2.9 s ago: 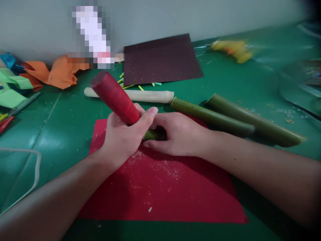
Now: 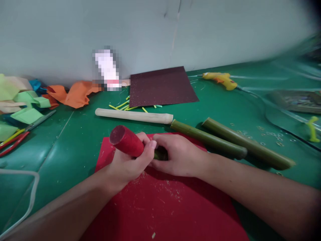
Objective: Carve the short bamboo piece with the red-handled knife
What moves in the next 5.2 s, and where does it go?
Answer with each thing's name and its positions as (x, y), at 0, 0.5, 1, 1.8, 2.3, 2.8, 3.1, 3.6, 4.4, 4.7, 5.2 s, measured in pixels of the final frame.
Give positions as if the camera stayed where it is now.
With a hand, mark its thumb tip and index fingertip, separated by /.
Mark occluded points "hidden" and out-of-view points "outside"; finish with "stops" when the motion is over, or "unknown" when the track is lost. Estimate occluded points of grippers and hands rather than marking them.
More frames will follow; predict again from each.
red-handled carving knife: (132, 145) (133, 138) (131, 134) (129, 133) (129, 136) (131, 140) (127, 136) stops
left hand: (154, 143)/(149, 155) (152, 143)/(143, 155) (150, 137)/(144, 150) (150, 134)/(144, 146) (150, 134)/(145, 147) (152, 140)/(143, 154) (149, 137)/(143, 150) (150, 140)/(143, 153) (149, 136)/(143, 148) (150, 136)/(144, 149) (149, 137)/(142, 151)

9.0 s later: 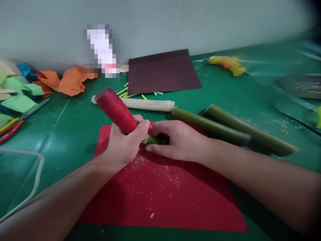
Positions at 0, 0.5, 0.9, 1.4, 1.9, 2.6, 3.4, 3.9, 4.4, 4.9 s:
red-handled carving knife: (123, 118) (126, 121) (127, 119) (125, 119) (131, 121) (124, 122) (124, 128) (124, 131) (141, 157) (140, 155)
short carved green bamboo piece: (159, 139) (159, 140) (157, 142) (158, 141) (159, 141) (159, 140) (158, 140) (158, 140) (161, 131) (162, 127)
left hand: (148, 125)/(140, 138) (148, 123)/(143, 136) (149, 121)/(141, 134) (149, 122)/(142, 136) (151, 127)/(141, 141) (148, 126)/(141, 140) (148, 124)/(146, 136) (148, 125)/(145, 136) (155, 137)/(154, 131) (153, 135)/(153, 129)
right hand: (147, 147)/(152, 141) (148, 148)/(151, 140) (148, 149)/(148, 138) (147, 148)/(150, 141) (147, 148)/(147, 140) (147, 148)/(152, 141) (147, 146)/(154, 141) (147, 146)/(155, 140) (154, 135)/(160, 132) (156, 131)/(166, 127)

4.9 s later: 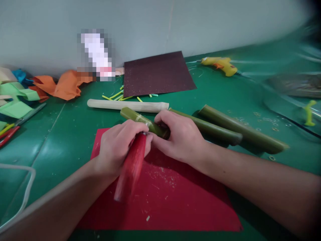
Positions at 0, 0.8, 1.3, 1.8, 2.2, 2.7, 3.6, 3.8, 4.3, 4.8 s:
red-handled carving knife: (134, 158) (132, 155) (127, 151) (132, 157) (113, 143) (111, 126) (126, 126) (130, 124) stops
short carved green bamboo piece: (156, 129) (157, 129) (157, 129) (156, 131) (156, 132) (152, 144) stops
left hand: (147, 137)/(147, 131) (144, 135)/(143, 131) (143, 134)/(143, 131) (144, 133)/(144, 130) (137, 124)/(136, 126) (137, 122)/(134, 138) (144, 129)/(132, 144) (146, 130)/(135, 143) (148, 131)/(139, 144) (147, 131)/(135, 144)
right hand: (150, 133)/(160, 129) (150, 133)/(160, 129) (150, 133)/(160, 129) (150, 134)/(158, 130) (147, 136)/(156, 131) (143, 150)/(148, 144) (141, 153)/(143, 143) stops

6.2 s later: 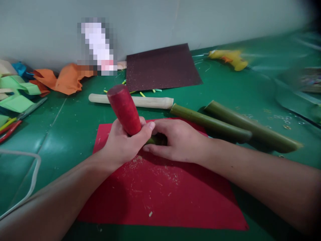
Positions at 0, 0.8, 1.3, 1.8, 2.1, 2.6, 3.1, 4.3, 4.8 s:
red-handled carving knife: (129, 118) (117, 115) (129, 120) (126, 120) (118, 117) (125, 118) (113, 121) (112, 114) (127, 119)
left hand: (151, 124)/(138, 139) (146, 117)/(141, 129) (151, 124)/(142, 136) (150, 123)/(139, 140) (146, 118)/(141, 131) (149, 123)/(138, 140) (144, 118)/(141, 131) (145, 113)/(140, 129) (153, 123)/(143, 137)

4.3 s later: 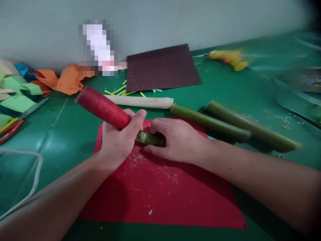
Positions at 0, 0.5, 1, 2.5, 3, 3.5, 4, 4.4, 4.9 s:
red-handled carving knife: (113, 114) (128, 119) (126, 119) (128, 116) (118, 114) (98, 123) (65, 123) (72, 121) (74, 122)
short carved green bamboo piece: (155, 139) (157, 139) (158, 139) (157, 139) (157, 141) (159, 132) (176, 115) (180, 118) (176, 118)
left hand: (145, 112)/(141, 129) (153, 123)/(144, 136) (151, 121)/(142, 137) (152, 118)/(139, 137) (150, 116)/(144, 127) (134, 113)/(132, 135) (105, 105)/(119, 129) (111, 105)/(123, 129) (115, 107)/(124, 130)
right hand: (147, 146)/(152, 138) (147, 145)/(147, 136) (147, 146)/(148, 138) (147, 146)/(149, 138) (148, 146)/(151, 138) (149, 139)/(154, 132) (172, 116)/(178, 98) (173, 119)/(177, 96) (170, 116)/(175, 104)

